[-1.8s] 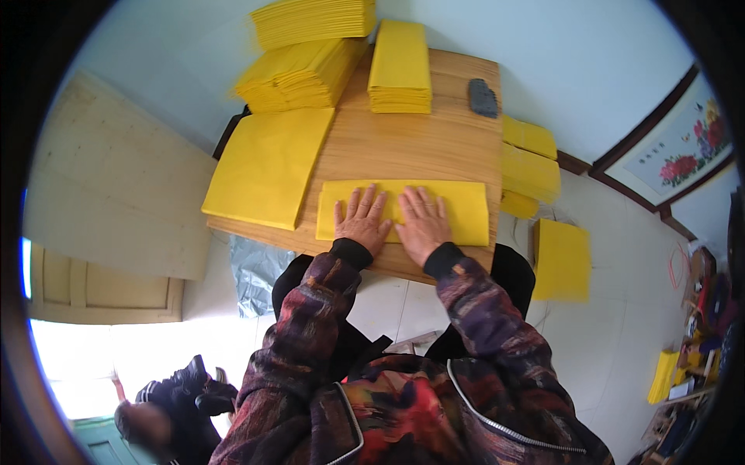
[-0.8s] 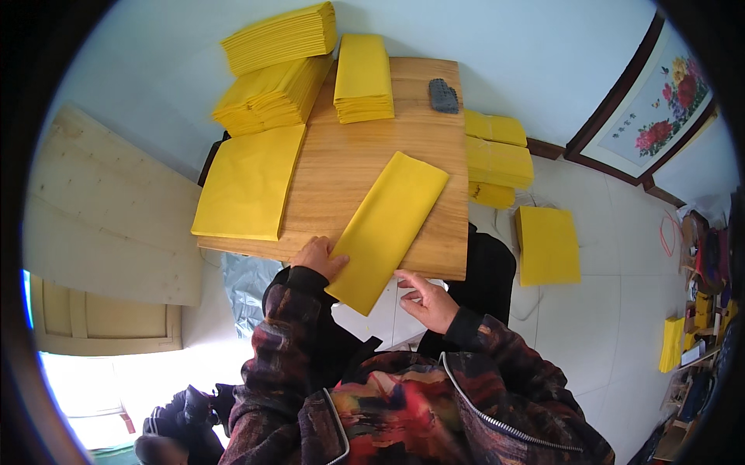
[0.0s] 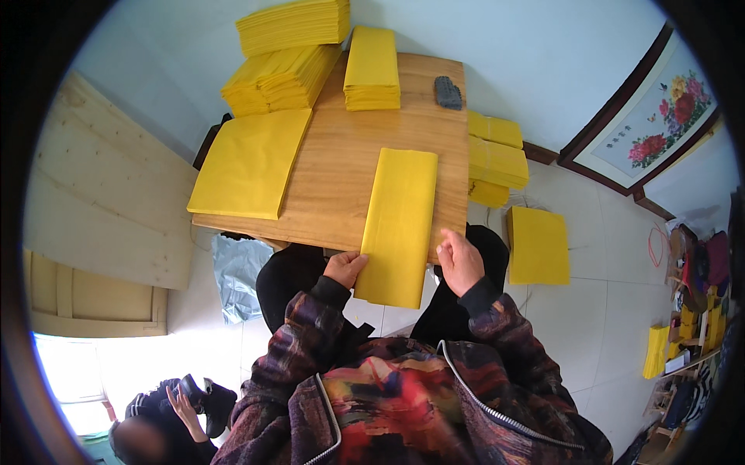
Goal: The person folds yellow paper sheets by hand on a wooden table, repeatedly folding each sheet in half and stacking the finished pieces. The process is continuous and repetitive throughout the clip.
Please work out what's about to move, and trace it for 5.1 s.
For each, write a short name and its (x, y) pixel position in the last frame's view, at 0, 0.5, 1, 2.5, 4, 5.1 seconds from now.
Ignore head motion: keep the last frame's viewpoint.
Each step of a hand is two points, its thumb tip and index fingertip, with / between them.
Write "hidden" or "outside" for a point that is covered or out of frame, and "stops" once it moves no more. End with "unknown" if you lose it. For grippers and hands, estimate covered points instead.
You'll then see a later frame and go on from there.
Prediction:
folded yellow paper: (398, 226) (394, 225) (394, 225) (393, 226) (394, 226) (389, 211)
left hand: (364, 253)/(371, 261) (362, 254)/(369, 261) (374, 234)/(367, 207) (383, 233)/(385, 207) (392, 244)/(390, 219) (372, 219)/(395, 200)
right hand: (438, 251)/(442, 232) (419, 230)/(426, 205) (412, 232)/(420, 208) (415, 209)/(409, 200) (389, 222)/(383, 201) (400, 180)/(397, 157)

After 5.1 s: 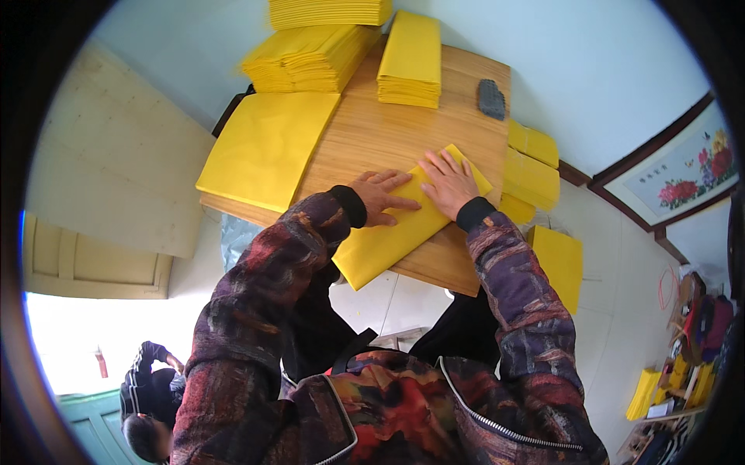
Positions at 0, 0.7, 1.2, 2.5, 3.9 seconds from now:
folded yellow paper: (410, 217) (411, 195) (399, 196) (422, 228) (418, 48)
left hand: (391, 225)/(417, 208) (425, 217)/(407, 183) (355, 212)/(336, 182) (367, 254)/(370, 258) (405, 53)/(408, 55)
right hand: (427, 186)/(427, 160) (441, 180)/(450, 157) (395, 193)/(403, 169) (420, 281)/(423, 267) (435, 60)/(432, 58)

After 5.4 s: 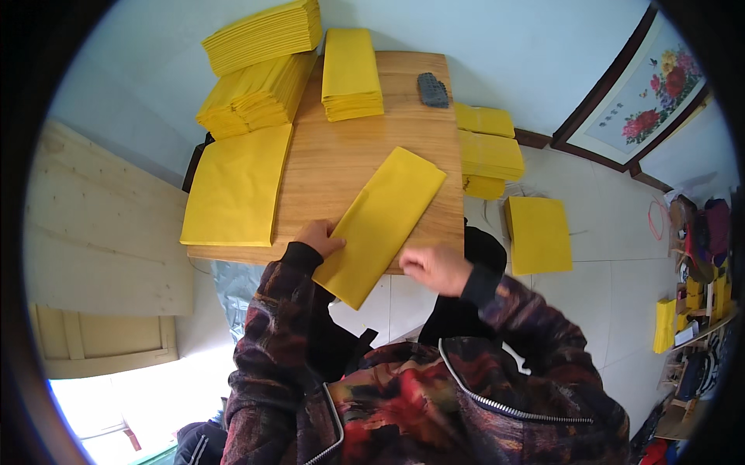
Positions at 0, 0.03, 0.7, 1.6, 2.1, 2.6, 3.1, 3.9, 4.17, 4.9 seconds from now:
folded yellow paper: (380, 224) (378, 227) (386, 215) (348, 64) (347, 65) (348, 68) (351, 73) (346, 67) stops
left hand: (343, 240)/(336, 235) (345, 244)/(337, 240) (367, 246)/(367, 231) (335, 70)/(333, 72) (332, 73)/(329, 73) (330, 71)/(322, 57) (344, 71)/(335, 64) (332, 215)/(337, 194) (344, 309)/(350, 300) (348, 317)/(345, 304)
right hand: (406, 264)/(407, 260) (408, 276)/(409, 270) (413, 257)/(414, 256) (368, 71)/(367, 71) (365, 75)/(368, 75) (366, 79)/(371, 73) (354, 93)/(356, 77) (392, 144)/(390, 133) (336, 228)/(329, 220) (375, 183)/(376, 178)

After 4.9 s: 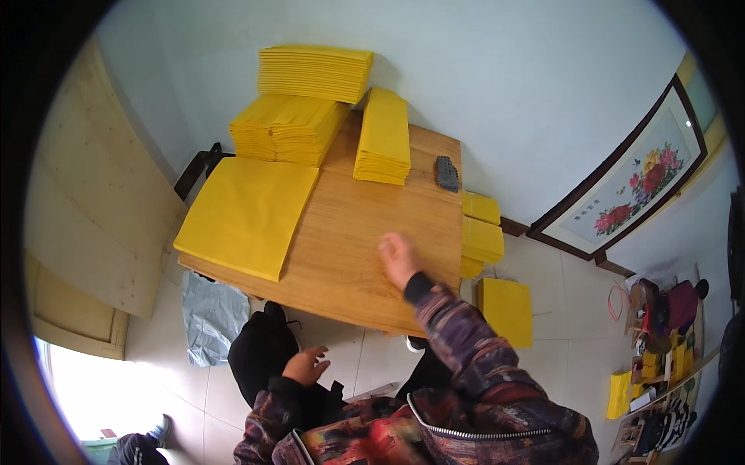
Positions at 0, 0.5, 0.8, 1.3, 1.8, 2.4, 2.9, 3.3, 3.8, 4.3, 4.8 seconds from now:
left hand: (329, 364)/(325, 352) (342, 369)/(339, 357) (328, 334)/(331, 328) (230, 249)/(230, 241) (245, 248)/(248, 243) (253, 260)/(252, 250) (253, 254)/(252, 252) stops
right hand: (382, 245)/(383, 241) (448, 189)/(454, 186) (441, 195)/(447, 186) (298, 266)/(281, 255) (294, 256)/(291, 251) (287, 248)/(291, 244) (283, 245)/(279, 232) (287, 252)/(288, 247) (285, 243)/(286, 239) (285, 247)/(280, 236) (284, 247)/(286, 245)

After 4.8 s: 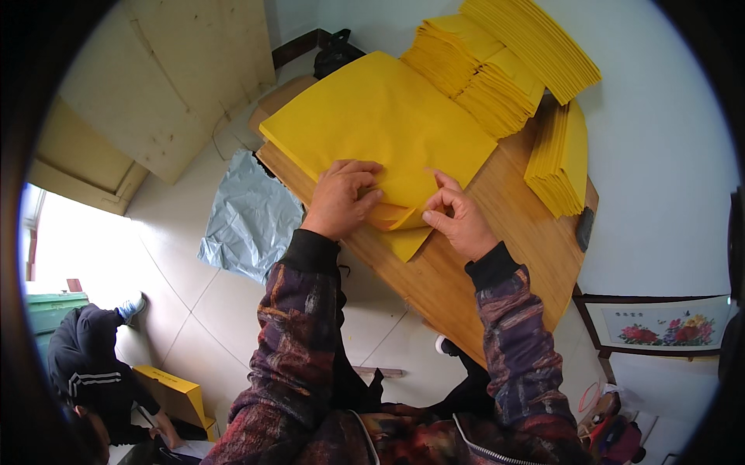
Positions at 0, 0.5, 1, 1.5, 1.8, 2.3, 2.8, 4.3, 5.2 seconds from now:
bunch of flat yellow paper sheets: (380, 135) (382, 131) (389, 129) (397, 134) (385, 137) (380, 137) stops
left hand: (376, 194)/(369, 189) (372, 208)/(369, 199) (366, 193)/(364, 182) (348, 191)/(350, 180) (365, 194)/(360, 188) (373, 186)/(370, 182) (374, 188)/(374, 182) (374, 185)/(368, 182) (373, 187)/(363, 188)
right hand: (424, 214)/(429, 214) (425, 202)/(430, 198) (461, 236)/(463, 224) (574, 236)/(581, 232) (578, 238)/(584, 239) (432, 243)/(425, 229) (431, 226)/(432, 221) (428, 229)/(436, 223) (433, 219)/(443, 192)

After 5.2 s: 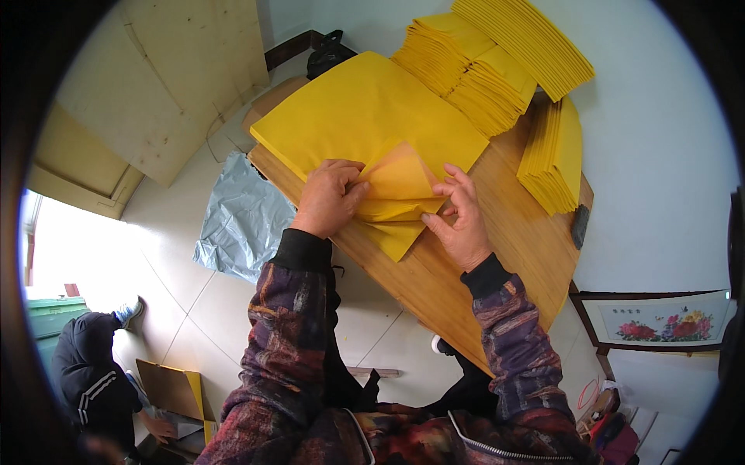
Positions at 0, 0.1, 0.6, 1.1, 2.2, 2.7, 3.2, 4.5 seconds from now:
left hand: (363, 187)/(354, 188) (364, 187)/(356, 187) (364, 187)/(358, 186) (362, 198)/(361, 187) (365, 187)/(360, 181) (352, 213)/(365, 183) (364, 188)/(356, 182) (363, 190)/(357, 187)
right hand: (425, 218)/(434, 191) (424, 219)/(435, 189) (421, 223)/(424, 219) (419, 221)/(426, 217) (417, 229)/(423, 224) (416, 216)/(427, 211) (422, 216)/(433, 196) (420, 218)/(431, 218)

